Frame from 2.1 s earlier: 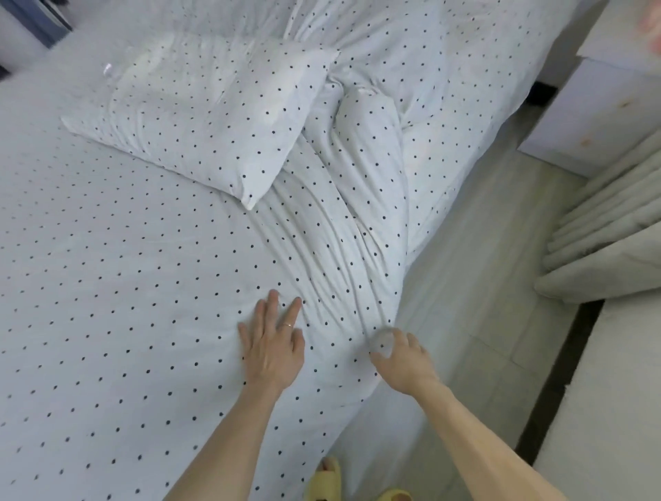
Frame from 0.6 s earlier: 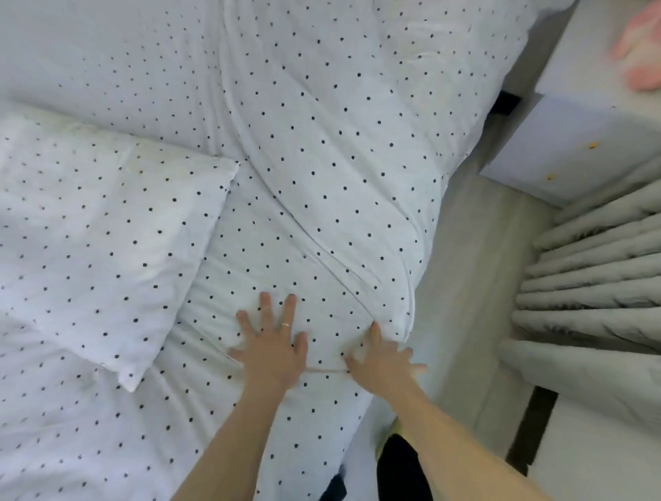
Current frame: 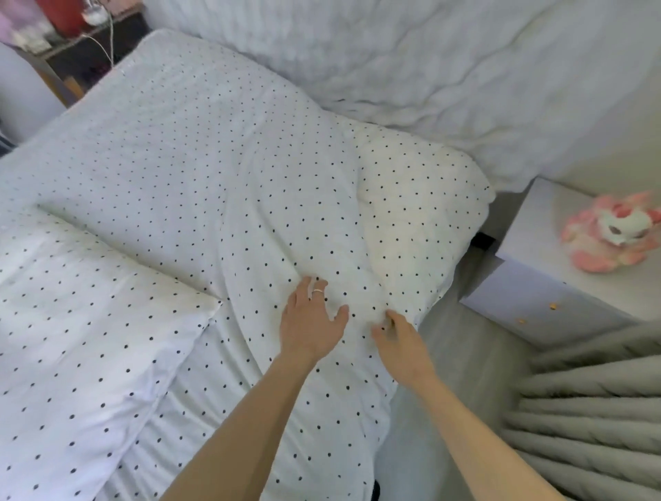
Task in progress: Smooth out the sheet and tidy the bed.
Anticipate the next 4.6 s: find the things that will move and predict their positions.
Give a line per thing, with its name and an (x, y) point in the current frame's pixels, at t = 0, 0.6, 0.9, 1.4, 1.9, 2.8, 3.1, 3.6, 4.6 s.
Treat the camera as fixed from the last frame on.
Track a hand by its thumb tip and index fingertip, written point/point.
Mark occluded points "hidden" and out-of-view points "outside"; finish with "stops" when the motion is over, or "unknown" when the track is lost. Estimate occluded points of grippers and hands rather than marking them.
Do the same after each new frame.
white polka-dot duvet with lilac underside: (227, 238) (217, 189) (190, 175) (246, 145) (316, 120) (341, 17) outside (331, 104) (355, 148)
left hand: (345, 305)/(323, 282) (294, 229)/(288, 220) (262, 203)/(271, 196) (482, 99)/(466, 133) (433, 158)/(416, 147) outside/(412, 4) outside (408, 105)/(394, 98) (458, 176)/(440, 156)
right hand: (373, 326)/(386, 312) (377, 233)/(372, 272) (362, 147)/(361, 144) (501, 149)/(502, 126) (500, 167)/(500, 167) (480, 40)/(474, 51) outside (481, 155)/(491, 145) (498, 189)/(517, 184)

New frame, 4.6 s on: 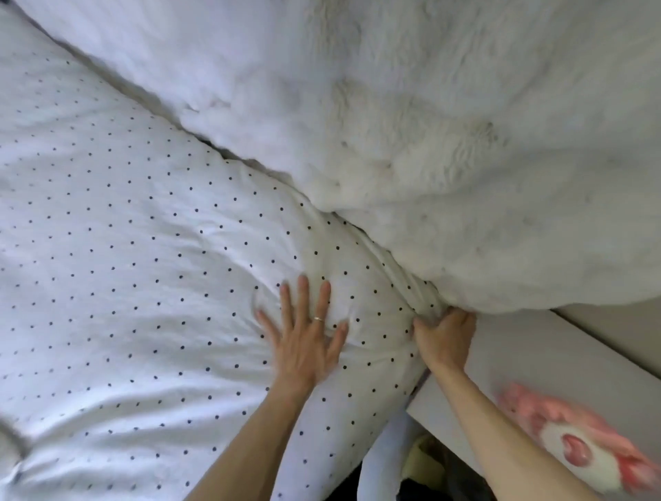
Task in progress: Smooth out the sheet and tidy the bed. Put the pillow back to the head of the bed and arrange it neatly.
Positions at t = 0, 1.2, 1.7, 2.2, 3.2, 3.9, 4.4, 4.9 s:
white polka-dot duvet with lilac underside: (165, 300) outside outside outside outside outside stops
white polka-dot pillow: (6, 455) (6, 455) (6, 455) (6, 455) outside outside outside (47, 342)
left hand: (343, 323)/(321, 285) outside outside outside outside outside unknown
right hand: (417, 322)/(454, 306) outside outside outside outside outside outside outside/(60, 433)

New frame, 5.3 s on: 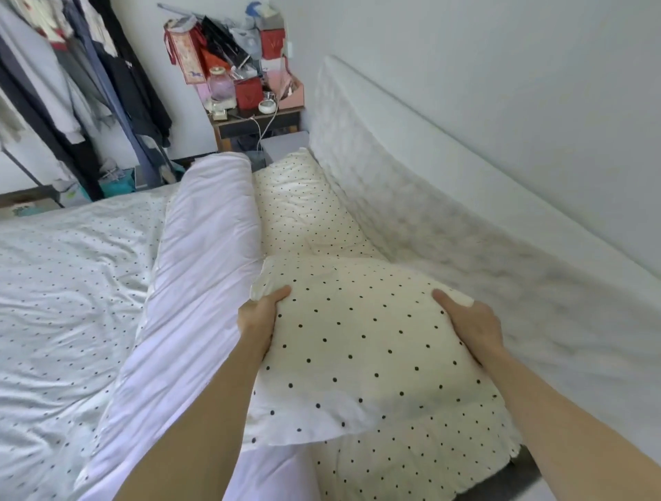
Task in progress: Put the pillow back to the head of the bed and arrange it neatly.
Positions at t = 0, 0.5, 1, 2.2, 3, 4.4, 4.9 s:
white polka-dot pillow: (362, 346) (359, 268) (344, 256) (324, 238) (320, 236) (335, 245) (338, 251)
left hand: (290, 285)/(276, 299) (302, 236)/(288, 255) (328, 284)/(304, 284) (306, 216)/(295, 206) (280, 200)/(281, 201) (339, 240)/(328, 232) (353, 286)/(336, 274)
right hand: (437, 287)/(459, 306) (417, 216)/(433, 227) (387, 270)/(397, 256) (329, 206)/(332, 194) (319, 190)/(322, 187) (348, 236)/(352, 226) (382, 273)/(389, 254)

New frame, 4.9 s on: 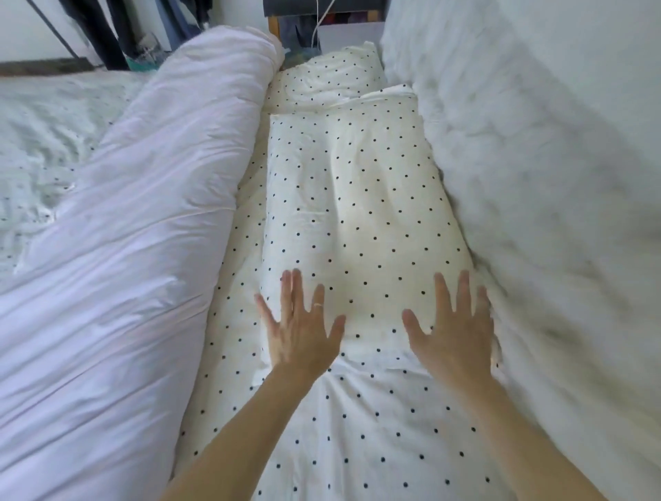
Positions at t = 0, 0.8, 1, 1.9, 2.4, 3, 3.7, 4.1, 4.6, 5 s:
white polka-dot duvet with lilac underside: (103, 248) (103, 248) (103, 248) outside outside outside (281, 384) (295, 355) (205, 252) (205, 252)
left hand: (342, 313)/(323, 278) (289, 417)/(308, 350) (286, 421)/(296, 370) outside outside outside outside outside (425, 423)/(426, 375) (330, 261)/(330, 228)
right hand: (408, 309)/(438, 273) (375, 385)/(383, 329) (346, 401)/(368, 349) outside outside outside outside outside outside/(510, 457) (399, 304)/(413, 269)

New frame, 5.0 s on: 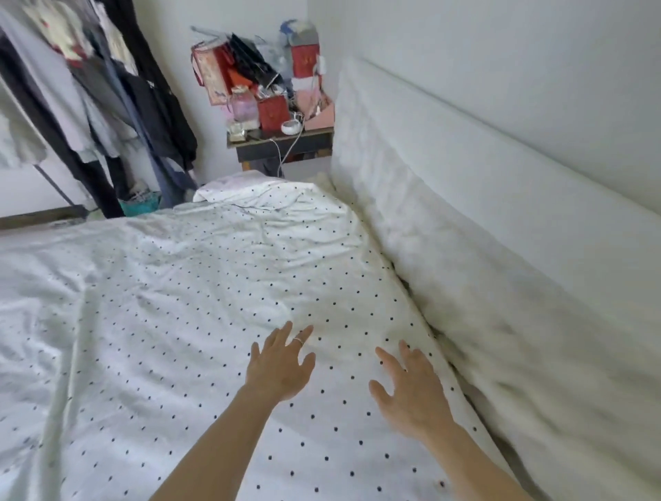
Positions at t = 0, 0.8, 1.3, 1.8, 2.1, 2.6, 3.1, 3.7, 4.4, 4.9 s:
white polka-dot duvet with lilac underside: (186, 341) (195, 275) (232, 252) (243, 256) (224, 276) (238, 328) outside outside outside outside
left hand: (311, 350)/(308, 322) (288, 227)/(277, 223) (307, 193)/(299, 194) (323, 199)/(323, 195) (317, 262)/(312, 246) (318, 355)/(310, 331) outside outside outside outside
right hand: (373, 377)/(379, 345) (326, 257)/(326, 236) (328, 264)/(328, 243) (330, 263)/(330, 240) (328, 255)/(330, 236) (326, 384)/(329, 360) outside outside outside outside

